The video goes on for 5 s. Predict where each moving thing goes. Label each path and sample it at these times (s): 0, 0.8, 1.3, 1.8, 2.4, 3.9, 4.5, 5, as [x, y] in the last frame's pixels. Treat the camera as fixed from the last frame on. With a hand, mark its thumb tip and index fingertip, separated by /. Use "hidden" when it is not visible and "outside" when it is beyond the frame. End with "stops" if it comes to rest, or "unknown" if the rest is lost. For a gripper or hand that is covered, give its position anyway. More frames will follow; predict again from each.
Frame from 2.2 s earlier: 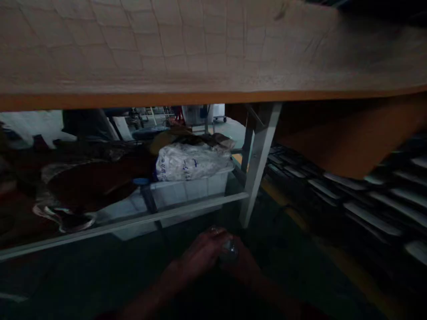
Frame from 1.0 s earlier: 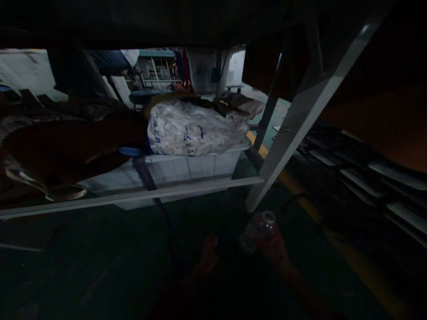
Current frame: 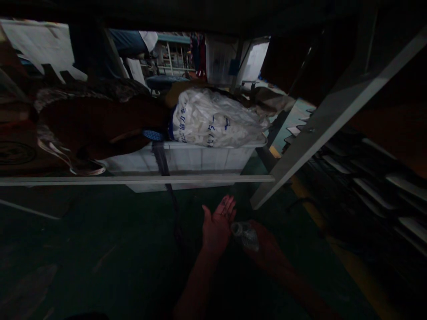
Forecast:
clear plastic bottle: [257, 226] [248, 228] [227, 210] [245, 229] [302, 291] [298, 306] [260, 236] [246, 232]
beige cloth rag: [274, 100] [274, 100] [274, 100] [273, 127] [288, 201] [304, 232] [307, 246] [283, 251]
left hand: [206, 204]/[229, 196] [256, 248]/[237, 208] [234, 221]/[220, 197] unknown

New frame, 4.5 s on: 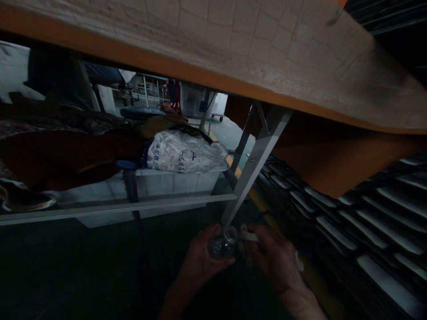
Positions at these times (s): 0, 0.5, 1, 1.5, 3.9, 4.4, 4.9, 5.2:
clear plastic bottle: [221, 245] [212, 245] [210, 250] [195, 248] hidden [218, 259] [212, 267] [212, 267]
beige cloth rag: [250, 244] [237, 253] [240, 241] [240, 246] [228, 263] [234, 271] [235, 262] [220, 256]
left hand: [231, 260]/[221, 228] [221, 251]/[213, 227] [224, 254]/[221, 222] [219, 256]/[222, 225] [228, 260]/[211, 244] [214, 259]/[212, 246] [185, 243]/[202, 233] [170, 236]/[197, 220]
right hand: [252, 238]/[245, 232] [237, 256]/[233, 232] [251, 250]/[234, 236] [249, 254]/[231, 244] [229, 255]/[224, 244] [233, 260]/[228, 248] [235, 255]/[228, 248] [217, 269]/[197, 262]

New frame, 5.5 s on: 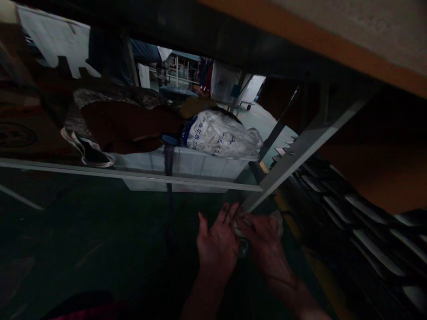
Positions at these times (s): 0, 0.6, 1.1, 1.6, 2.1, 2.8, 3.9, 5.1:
beige cloth rag: [248, 225] [228, 250] [228, 245] [239, 236] [238, 238] [246, 226] [246, 223] [234, 243]
left hand: [199, 210]/[223, 202] [189, 212]/[216, 199] [189, 214]/[218, 203] [186, 210]/[215, 198] [197, 214]/[231, 205] [219, 221]/[245, 215] [219, 222]/[246, 216] [199, 212]/[227, 204]
right hand: [245, 237]/[230, 227] [238, 250]/[224, 235] [242, 251]/[228, 241] [240, 253]/[225, 242] [250, 236]/[237, 226] [249, 232]/[238, 220] [246, 230]/[237, 219] [244, 248]/[229, 237]

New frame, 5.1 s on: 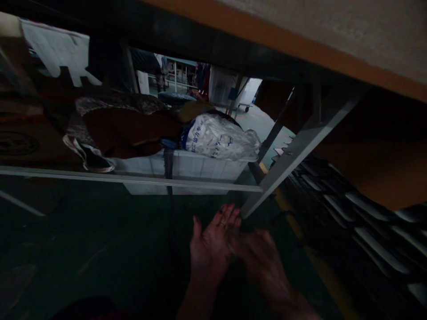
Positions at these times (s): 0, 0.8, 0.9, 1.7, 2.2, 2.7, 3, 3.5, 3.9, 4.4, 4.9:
clear plastic bottle: hidden hidden hidden hidden [239, 250] [244, 251] [232, 239] [227, 229] [225, 222] [233, 225] [243, 241]
beige cloth rag: [233, 243] [227, 249] [216, 258] [225, 246] [266, 271] [261, 258] [273, 268] [270, 264] [268, 261] [273, 251] [267, 264]
left hand: [198, 214]/[226, 205] [184, 212]/[208, 198] [184, 212]/[209, 198] [195, 215]/[218, 205] [244, 268]/[229, 232] [247, 259]/[242, 238] [241, 252]/[245, 232] [234, 245]/[243, 224] [233, 240]/[244, 221] [239, 238]/[246, 218] [249, 252]/[238, 230]
right hand: [243, 248]/[228, 238] [236, 249]/[221, 238] [232, 253]/[218, 243] [235, 248]/[220, 237] [261, 246]/[253, 246] [262, 252]/[251, 246] [266, 254]/[255, 248] [262, 250]/[253, 248] [262, 248]/[251, 244] [268, 240]/[257, 238] [254, 240]/[249, 240]

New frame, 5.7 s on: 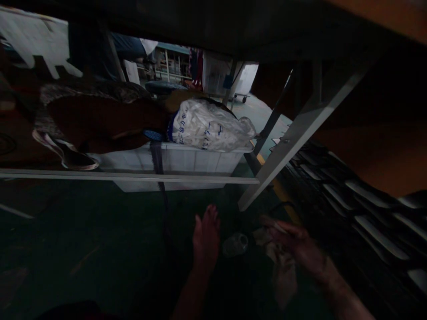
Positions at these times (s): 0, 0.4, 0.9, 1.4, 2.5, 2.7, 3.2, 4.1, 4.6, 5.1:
beige cloth rag: [279, 260] [222, 257] [232, 221] [216, 247] [215, 238] [226, 251] [221, 243] [230, 224] [229, 232] [225, 230]
left hand: [204, 219]/[213, 208] [180, 201]/[210, 189] [179, 203]/[213, 191] [172, 203]/[207, 188] [173, 205]/[204, 193] [177, 207]/[207, 194] [178, 208]/[207, 196] [178, 210]/[208, 196] [183, 211]/[215, 198] [188, 211]/[216, 196]
right hand: [266, 230]/[257, 220] [233, 250]/[214, 237] [235, 232]/[217, 218] [224, 249]/[206, 233] [220, 246]/[203, 235] [223, 241]/[211, 229] [226, 248]/[212, 245] [231, 232]/[217, 229] [235, 226]/[224, 220] [236, 224]/[224, 220]

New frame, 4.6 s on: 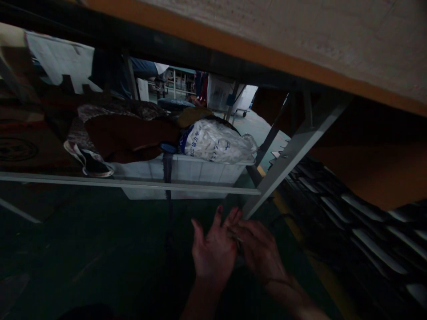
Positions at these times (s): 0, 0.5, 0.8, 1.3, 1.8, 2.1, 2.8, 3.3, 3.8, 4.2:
beige cloth rag: [236, 237] [233, 235] [233, 235] [244, 232] [243, 244] [240, 246] [235, 247] [236, 254] [238, 240] [257, 230]
left hand: [195, 217]/[224, 206] [200, 216]/[224, 204] [201, 218]/[224, 204] [201, 218]/[222, 205] [193, 216]/[219, 201] [196, 220]/[214, 200] [195, 219]/[211, 198] [200, 223]/[213, 197] [183, 213]/[209, 197] [194, 216]/[218, 207]
right hand: [241, 232]/[231, 226] [242, 230]/[231, 226] [242, 229]/[231, 224] [242, 230]/[231, 228] [245, 233]/[235, 232] [240, 235]/[230, 237] [236, 235]/[228, 235] [235, 235]/[227, 238] [239, 238]/[228, 233] [256, 218]/[248, 212]

